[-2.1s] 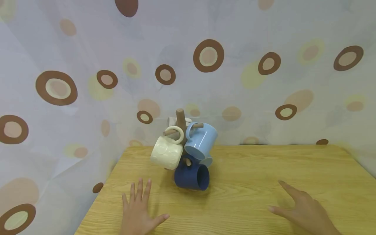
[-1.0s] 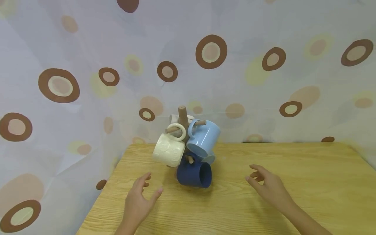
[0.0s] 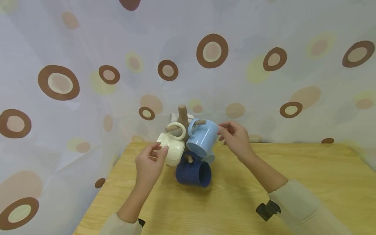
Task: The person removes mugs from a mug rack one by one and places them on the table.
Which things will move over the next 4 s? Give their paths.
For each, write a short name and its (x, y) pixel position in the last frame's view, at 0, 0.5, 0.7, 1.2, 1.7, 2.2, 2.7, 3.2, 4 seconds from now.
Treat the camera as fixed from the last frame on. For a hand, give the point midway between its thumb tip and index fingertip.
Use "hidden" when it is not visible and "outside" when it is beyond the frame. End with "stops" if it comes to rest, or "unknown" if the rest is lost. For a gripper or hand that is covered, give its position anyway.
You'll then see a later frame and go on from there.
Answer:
wooden mug rack with hanging mugs: (186, 144) (186, 144) (185, 144) (186, 143) (186, 143) (185, 143) (185, 143) (188, 143) (200, 143)
cream mug with round handle: (172, 149) (172, 149) (172, 149) (172, 151) (172, 151) (172, 150) (173, 150) (175, 151) (189, 151)
large light blue mug: (203, 138) (203, 138) (203, 138) (200, 141) (200, 141) (200, 141) (200, 140) (203, 140) (216, 141)
left hand: (170, 144) (173, 131) (175, 128) (175, 127) (176, 127) (176, 127) (175, 127) (178, 128) (191, 127)
right hand: (222, 127) (209, 120) (206, 120) (204, 121) (205, 121) (205, 121) (204, 122) (207, 121) (221, 121)

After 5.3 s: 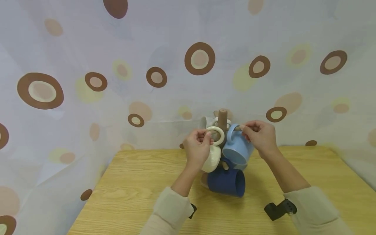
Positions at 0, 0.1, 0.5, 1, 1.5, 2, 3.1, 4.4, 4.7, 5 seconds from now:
cream mug with round handle: (211, 157) (212, 157) (212, 157) (210, 157) (206, 154) (204, 153) (204, 152) (203, 152) (200, 152) (197, 150)
left hand: (214, 132) (214, 131) (214, 132) (210, 131) (188, 141) (192, 154) (201, 151) (205, 146) (202, 145) (201, 145)

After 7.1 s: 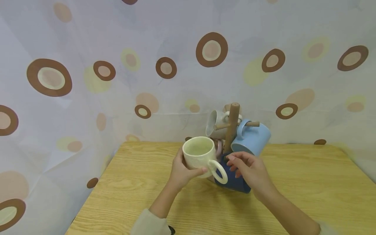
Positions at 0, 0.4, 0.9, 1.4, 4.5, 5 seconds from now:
cream mug with round handle: (200, 155) (203, 157) (207, 161) (214, 164) hidden (287, 179)
left hand: (204, 153) (206, 155) (210, 159) (215, 161) (223, 126) (223, 126)
right hand: (231, 156) (223, 168) (221, 178) (227, 181) unknown

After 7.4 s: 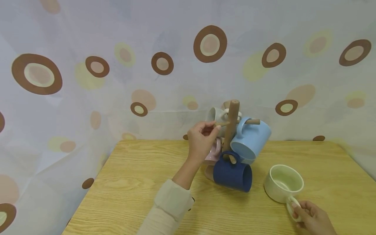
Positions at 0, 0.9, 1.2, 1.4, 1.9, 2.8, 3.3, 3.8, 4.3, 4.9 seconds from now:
large light blue mug: (251, 140) (251, 140) (251, 140) (251, 140) (251, 140) (250, 138) (251, 139) (251, 139) (261, 138) (268, 146)
right hand: (291, 202) (291, 201) (298, 191) (299, 169) (278, 138) (263, 133) (256, 133) (257, 135) (266, 135) (274, 143)

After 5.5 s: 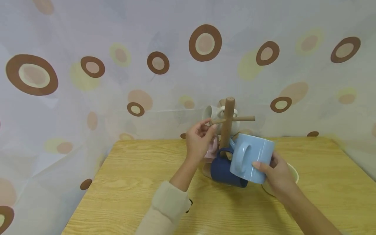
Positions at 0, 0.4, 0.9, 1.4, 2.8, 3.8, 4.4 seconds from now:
large light blue mug: (253, 159) (245, 165) (239, 167) (235, 170) (229, 169) (222, 174) (202, 173)
left hand: (217, 122) (222, 141) (229, 155) (232, 162) (220, 171) (218, 177) (201, 180)
right hand: (258, 153) (249, 157) (244, 160) (241, 162) (234, 162) (228, 166) (242, 148)

